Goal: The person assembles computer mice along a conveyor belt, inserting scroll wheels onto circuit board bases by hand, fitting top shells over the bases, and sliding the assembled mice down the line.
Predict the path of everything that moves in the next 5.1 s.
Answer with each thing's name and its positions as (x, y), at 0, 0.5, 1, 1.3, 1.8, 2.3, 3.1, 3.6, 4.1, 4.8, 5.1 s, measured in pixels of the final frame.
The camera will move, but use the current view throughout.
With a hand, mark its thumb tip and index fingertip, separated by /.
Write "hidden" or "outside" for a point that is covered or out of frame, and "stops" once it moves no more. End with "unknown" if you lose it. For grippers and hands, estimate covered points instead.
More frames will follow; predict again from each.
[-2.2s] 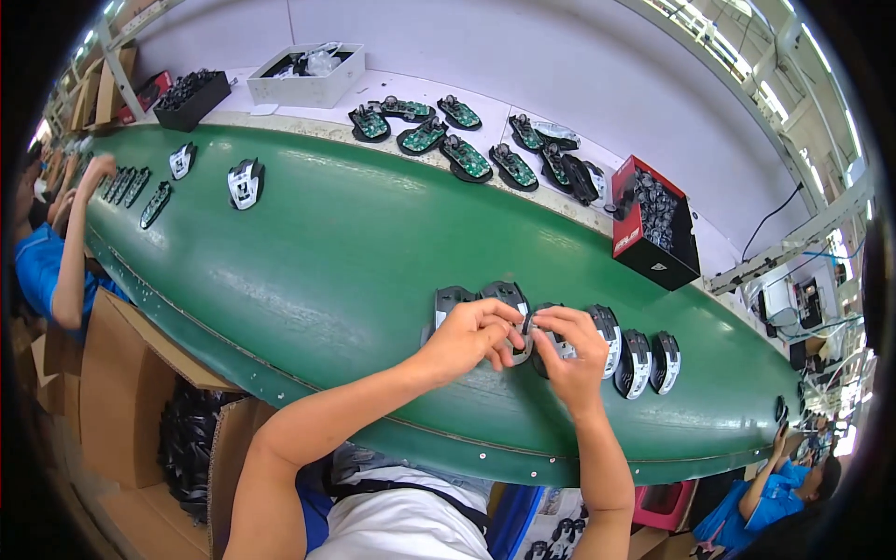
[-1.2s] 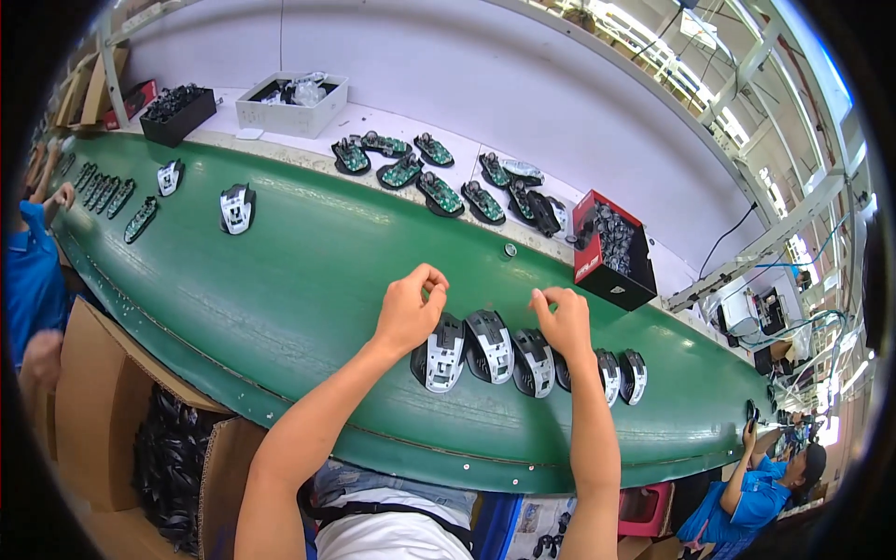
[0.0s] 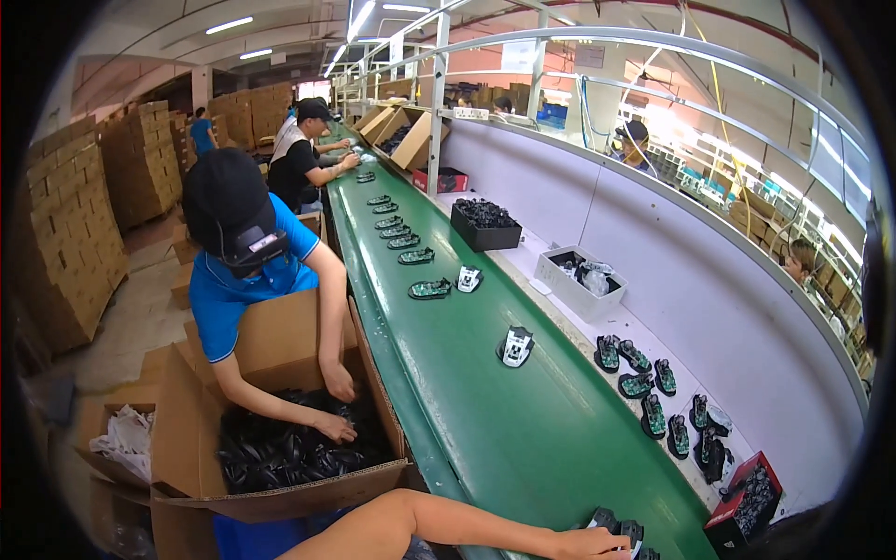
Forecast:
black and silver mouse shell: (602, 524) (602, 524) (602, 524) (604, 554) (610, 542) (608, 526) (610, 520) (609, 520) (606, 530) (618, 541) (618, 541)
black and silver mouse shell: (630, 536) (630, 536) (630, 536) (630, 536) (630, 536) (630, 536) (630, 536) (630, 536) (622, 558) stops
black and silver mouse shell: (517, 346) (517, 346) (517, 346) (517, 346) (517, 346) (517, 346) (517, 346) (517, 346) (517, 346) (552, 383) (597, 499)
left hand: outside (616, 542)/(608, 547) (600, 500)/(605, 499) (595, 551)/(616, 516) (590, 555)/(625, 533) (595, 539)/(620, 512) (604, 511)/(615, 493) (600, 517)/(613, 497) (606, 530)/(614, 509) (558, 408)/(531, 387) (573, 508)/(570, 479)
right hand: outside/(601, 553) (587, 559)/(598, 553) (615, 551)/(642, 538) outside outside outside unknown

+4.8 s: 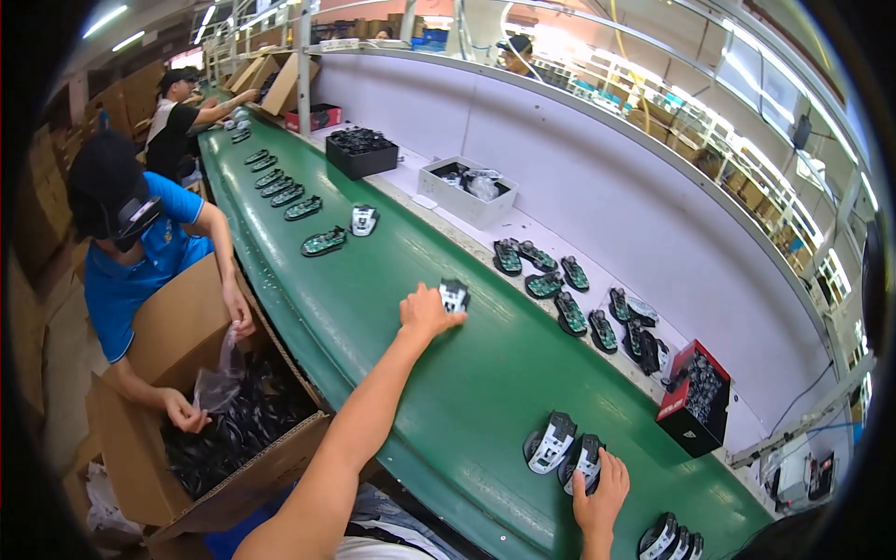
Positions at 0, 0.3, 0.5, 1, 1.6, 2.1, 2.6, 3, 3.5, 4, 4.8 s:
black and silver mouse shell: (582, 462) (588, 463) (589, 464) (610, 471) (615, 477) stops
black and silver mouse shell: (452, 297) (535, 409) (560, 421) stops
scroll wheel: hidden hidden hidden hidden (541, 468) (646, 475) (676, 445) (621, 458) (576, 464) (531, 495) (564, 501)
left hand: (466, 322)/(433, 305) (511, 422)/(499, 393) (527, 383)/(520, 383) (540, 434)/(563, 433) (535, 465)/(541, 464) (537, 457)/(543, 460) (545, 453)/(546, 462) (538, 463)/(539, 465) (551, 450)/(550, 470) (565, 461)/(570, 479) (460, 268)/(451, 246)
right hand: (577, 478)/(604, 453) (576, 477)/(604, 453) (586, 475)/(609, 454) (585, 485)/(601, 468) (546, 484)/(558, 470) (648, 478)/(652, 476) (684, 485)/(676, 498) (632, 465)/(640, 450) (574, 474)/(589, 461) (517, 499)/(536, 478) (569, 486)/(557, 484)

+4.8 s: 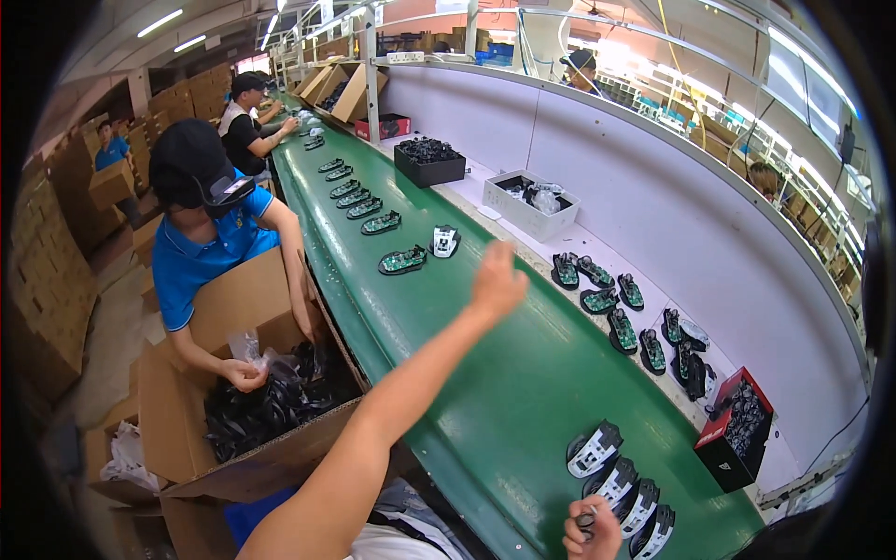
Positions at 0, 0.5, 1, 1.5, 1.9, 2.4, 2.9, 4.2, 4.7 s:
black and silver mouse shell: (654, 533) (654, 533) (654, 533) (654, 533) (654, 533) (654, 533) (654, 533) (654, 533) (668, 551)
mouse base with green circuit board: (403, 260) (453, 316) (536, 460) (526, 479) (530, 488) (527, 487) (529, 490) (544, 500) (538, 507)
scroll wheel: (585, 519) (575, 515) (564, 510) (553, 505) (562, 491) (549, 468) (550, 470) (569, 485) (569, 485)
scroll wheel: hidden hidden hidden (568, 525) (582, 515) (574, 497) hidden hidden hidden
left hand: (514, 278)/(508, 256) (460, 313)/(441, 303) (519, 482)/(529, 435) (543, 468)/(554, 418) (511, 527)/(543, 460) (513, 531)/(538, 458) (510, 534)/(539, 463) (510, 537)/(547, 475) (500, 531)/(539, 477)
right hand: (593, 504)/(582, 501) (553, 513)/(540, 507) (553, 508)/(547, 504) (544, 518)/(554, 500) (555, 506)/(569, 486) (549, 488)/(562, 466) (546, 492)/(559, 472) (562, 501)/(586, 475) outside/(691, 546)

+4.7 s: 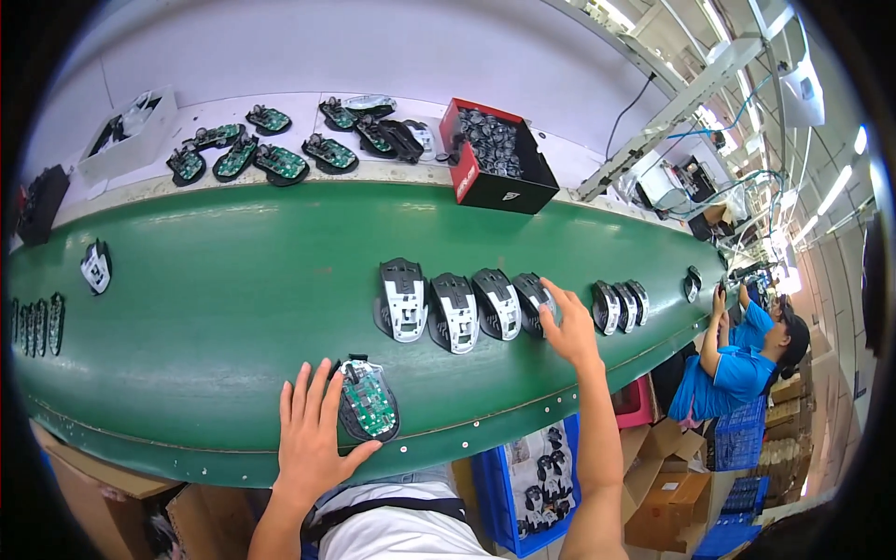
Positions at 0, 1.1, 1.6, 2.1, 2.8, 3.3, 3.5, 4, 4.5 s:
black and silver mouse shell: (535, 304) (385, 392) (413, 365) (418, 365) (404, 357) (410, 400) (381, 403) (381, 430) (383, 427)
mouse base with green circuit board: (367, 399) (367, 399) (393, 390) (403, 386) (398, 370) (410, 411) (384, 416) (384, 444) (388, 439)
scroll wheel: hidden hidden (458, 387) (464, 376) (463, 391) (463, 402) (462, 407) hidden hidden
left hand: (376, 445)/(336, 377) (346, 438)/(334, 389) (352, 434)/(347, 397) (361, 439)/(352, 404) (374, 423)/(360, 367) (397, 414)/(397, 363) (384, 422)/(369, 387) (380, 446)/(360, 416) (383, 452)/(366, 411)
right hand: (542, 310)/(551, 280) (393, 419)/(402, 373) (433, 398)/(419, 349) (452, 392)/(415, 353) (422, 379)/(408, 332) (420, 389)/(410, 359) (423, 420)/(406, 374) (411, 447)/(397, 430) (410, 446)/(405, 407)

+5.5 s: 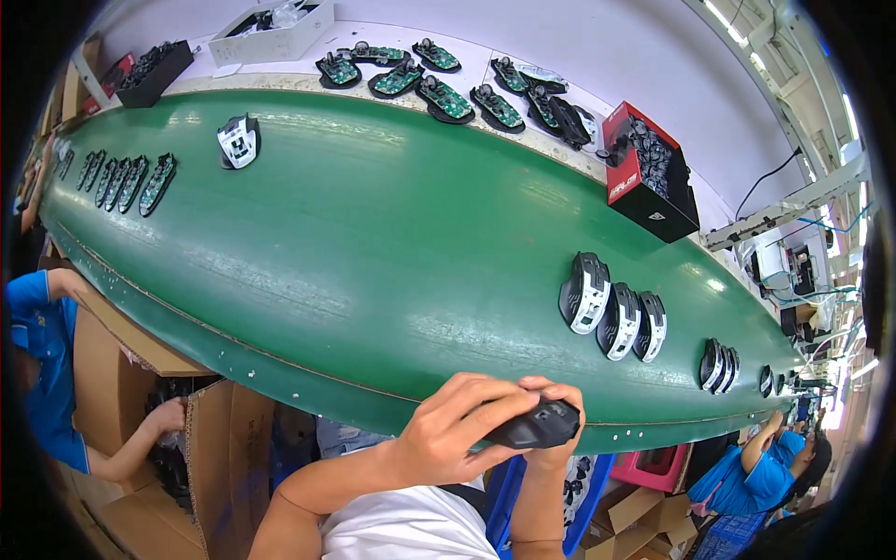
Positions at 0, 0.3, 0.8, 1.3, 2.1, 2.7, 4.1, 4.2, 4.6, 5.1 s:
black and silver mouse shell: (535, 421) (559, 421) (557, 419) (693, 372) (697, 357) (718, 379) stops
black and silver mouse shell: (238, 141) (238, 141) (238, 141) (238, 141) (238, 141) (238, 141) (281, 150) (313, 166) (448, 299) (467, 298)
mouse base with green circuit board: (535, 434) (559, 436) (554, 422) (684, 377) (690, 362) (713, 381) stops
scroll wheel: hidden hidden hidden hidden hidden hidden (602, 287) (612, 285) (610, 286) (623, 282)
left hand: (523, 447)/(529, 398) (536, 457)/(557, 387) (516, 419)/(523, 382) (494, 439)/(506, 416) (492, 449)/(503, 437) (490, 440)/(500, 423) (311, 162)/(292, 129) (333, 183)/(318, 147) (454, 284)/(452, 230) (197, 152)/(170, 141)
right hand: (529, 420)/(544, 392) (585, 424)/(573, 394) (545, 449)/(579, 384) (663, 377)/(696, 359) (685, 355)/(703, 346) (628, 316)/(653, 298) (598, 289)/(597, 269) (603, 287)/(599, 271) (609, 276)/(600, 271) (612, 283)/(610, 265)

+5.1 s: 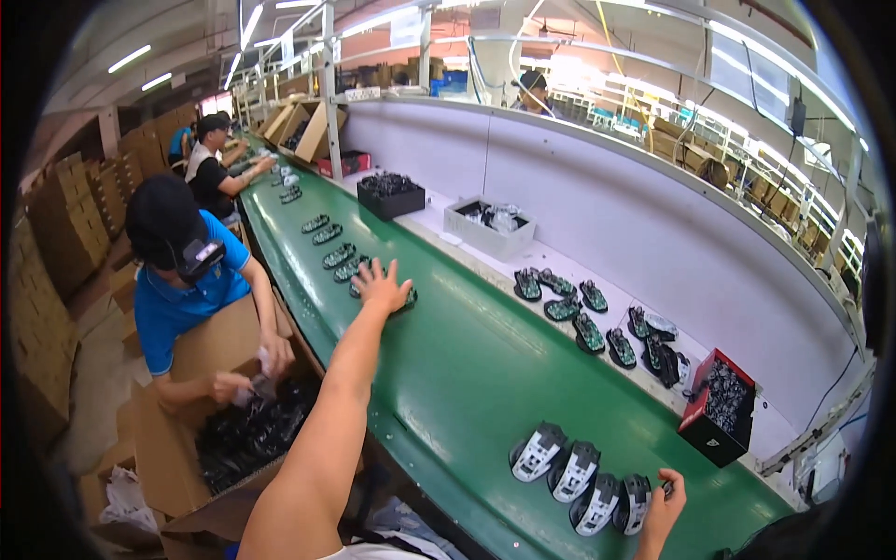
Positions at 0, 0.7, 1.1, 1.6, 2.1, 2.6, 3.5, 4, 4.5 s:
mouse base with green circuit board: (400, 300) (444, 326) (444, 326) (444, 326) (490, 348) (504, 422) (508, 434) (514, 455) (509, 458)
mouse base with green circuit board: (350, 269) (350, 269) (358, 265) (411, 293) (459, 317) (492, 377) (482, 379) stops
mouse base with green circuit board: (339, 256) (339, 256) (338, 257) (384, 279) (423, 303) (464, 339) stops
scroll wheel: (666, 489) (669, 492) (669, 493) (669, 495) (666, 491) (678, 490) (677, 489) (551, 468) (540, 458)
left hand: (411, 284)/(393, 262) (401, 283)/(387, 258) (381, 271)/(354, 257) (440, 306)/(409, 279) (481, 336)/(447, 298) (497, 414)/(486, 355) (491, 476)/(510, 448) (494, 497)/(508, 458) (493, 502)/(508, 466)
right hand: (658, 488)/(661, 474) (661, 483)/(665, 471) (661, 493)/(663, 482) (666, 488)/(667, 480) (661, 484)/(661, 478) (673, 483)/(673, 475) (675, 485)/(678, 476) (556, 464)/(552, 456) (538, 468)/(548, 448)

